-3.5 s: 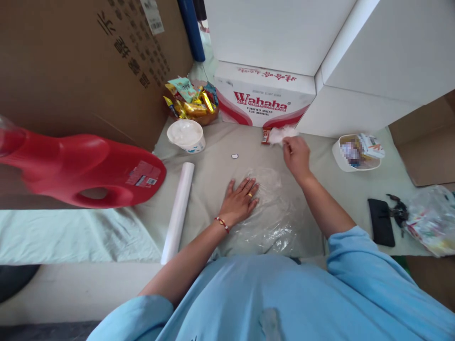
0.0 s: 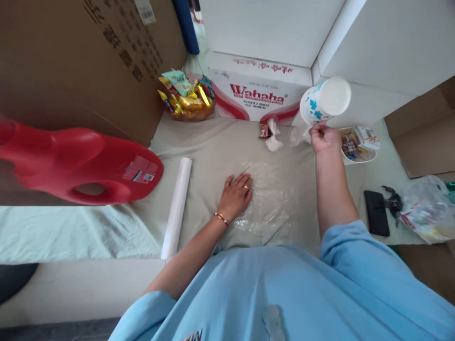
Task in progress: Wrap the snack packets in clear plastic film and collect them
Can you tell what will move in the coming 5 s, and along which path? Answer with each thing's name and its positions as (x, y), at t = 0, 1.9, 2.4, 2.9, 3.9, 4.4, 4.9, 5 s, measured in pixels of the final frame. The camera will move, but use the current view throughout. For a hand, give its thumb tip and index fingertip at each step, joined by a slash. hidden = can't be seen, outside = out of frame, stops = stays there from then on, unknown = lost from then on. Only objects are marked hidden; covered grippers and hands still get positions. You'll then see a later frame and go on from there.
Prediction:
white paper cup with blue print: hidden (384, 150) (351, 168) (429, 130) (384, 130) (413, 130) (400, 111) hidden
white tub with small packets: (358, 145) (358, 145) (358, 145) (358, 145) (356, 148) (384, 149) (386, 123) (387, 118)

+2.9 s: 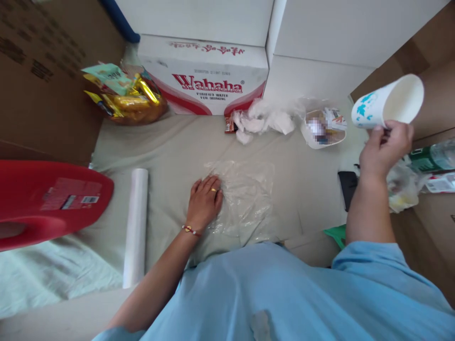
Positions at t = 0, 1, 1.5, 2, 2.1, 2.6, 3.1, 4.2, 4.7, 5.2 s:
crumpled plastic wad: (282, 122) (282, 122) (282, 122) (282, 122) (282, 122) (282, 122) (295, 122) stops
white paper cup with blue print: (387, 103) (349, 109) (374, 105) (362, 87) hidden hidden hidden hidden hidden hidden
bunch of crumpled white plastic film: (253, 120) (253, 120) (253, 120) (253, 120) (253, 120) (253, 120) (272, 121) stops
white tub with small packets: (324, 128) (324, 131) (350, 128) (351, 101) (351, 95) stops
pink translucent bowl: (133, 104) (133, 104) (133, 104) (133, 104) (133, 104) (133, 104) (133, 104) (133, 139) (196, 119) (209, 104)
pile of colorful snack packets: (123, 92) (123, 92) (123, 92) (123, 92) (123, 92) (123, 92) (123, 92) (136, 129) (203, 121) (213, 128)
right hand: (376, 134)/(377, 125) (318, 147)/(320, 145) (339, 142)/(344, 140) (338, 116)/(344, 102) (336, 116)/(343, 101) (325, 125)/(320, 121) (263, 131)/(258, 129) (159, 151)/(159, 156) (221, 138)/(229, 138) (249, 142)/(255, 141)

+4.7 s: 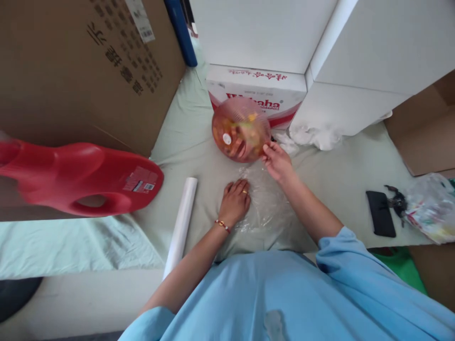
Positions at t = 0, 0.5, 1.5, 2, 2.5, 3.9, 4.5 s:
pink translucent bowl: (241, 130) (257, 118) (351, 150) (348, 149) stops
pile of colorful snack packets: (240, 131) (246, 138) stops
green-edged cracker packet: hidden hidden (252, 139) (252, 139) (252, 139) (259, 143) (306, 191)
left hand: (248, 195)/(251, 185) (248, 194)/(251, 184) (249, 194)/(251, 185) (249, 194)/(250, 183) (243, 202)/(241, 184) stops
right hand: (260, 147)/(265, 147) (286, 153)/(290, 152) (345, 173)/(344, 171) (286, 214)/(282, 199) (299, 212)/(292, 199) (260, 146)/(259, 138) (310, 200)/(312, 191)

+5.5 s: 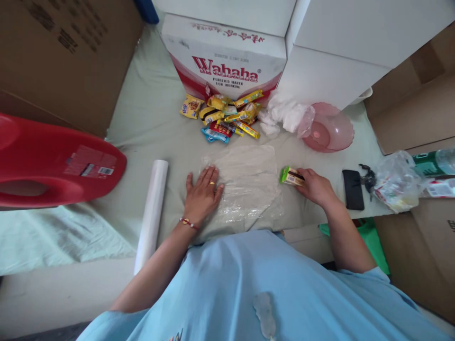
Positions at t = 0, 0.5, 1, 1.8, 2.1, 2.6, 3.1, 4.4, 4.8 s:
clear plastic film sheet: (245, 185) (245, 185) (245, 185) (245, 185) (245, 185) (245, 185) (240, 189) (238, 168) (235, 169)
green-edged cracker packet: (294, 177) (246, 175) (237, 176) stops
left hand: (222, 185)/(220, 168) (223, 185)/(218, 166) (220, 184)/(216, 166) (219, 184)/(217, 166) (219, 184)/(217, 166) (209, 200)/(208, 180) (203, 200)/(206, 202) (225, 181)/(230, 170) (216, 184)/(222, 173)
right hand: (300, 185)/(297, 171) (254, 183)/(246, 166) (246, 181)/(237, 168) (243, 183)/(238, 170) (241, 182)/(236, 170) (267, 205)/(264, 197) (273, 190)/(269, 191) (242, 172)/(231, 173) (239, 157)/(232, 150)

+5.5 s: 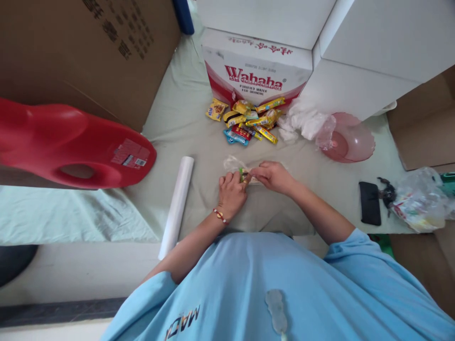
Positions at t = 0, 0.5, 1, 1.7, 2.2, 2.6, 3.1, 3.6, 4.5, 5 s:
clear plastic film sheet: (249, 170) (254, 176) (252, 177) (262, 173) (264, 173) (261, 175) (259, 175) (248, 173) (248, 173) (358, 134)
green-edged cracker packet: (252, 176) (250, 178) (251, 179) (256, 174) (253, 175) (255, 176) (254, 176) (248, 174) (248, 173) (358, 134)
left hand: (242, 185)/(251, 178) (236, 175)/(225, 156) (223, 182)/(220, 183) (245, 179)/(249, 173) (252, 193)/(259, 178) (252, 191)/(259, 179) (252, 192)/(261, 179) (251, 196)/(260, 181) (238, 179)/(235, 174) (246, 191)/(245, 186)
right hand: (254, 175)/(250, 177) (255, 184)/(252, 188) (254, 188)/(242, 182) (253, 192)/(243, 185) (284, 167)/(288, 163) (283, 168)/(281, 168) (276, 167)/(276, 166) (250, 172)/(248, 173) (254, 171)/(247, 167) (355, 141)/(351, 134)

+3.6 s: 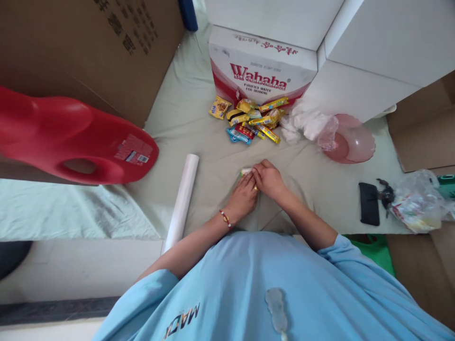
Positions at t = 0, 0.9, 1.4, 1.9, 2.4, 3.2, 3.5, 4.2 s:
clear plastic film sheet: (250, 172) (251, 172) (361, 135) (350, 140) (342, 144) stops
green-edged cracker packet: (250, 173) (251, 172) (361, 135) (350, 140) (342, 144) stops
clear plastic film sheet: hidden hidden hidden hidden hidden (274, 190) (270, 192) (258, 199)
left hand: (252, 195)/(261, 181) (241, 178)/(238, 173) (249, 190)/(247, 185) (232, 205)/(236, 200) (233, 203)/(237, 200) (254, 192)/(251, 182) (263, 193)/(256, 184) (237, 182)/(233, 183)
right hand: (252, 171)/(250, 172) (257, 170)/(249, 166) (356, 142)/(352, 136) unknown

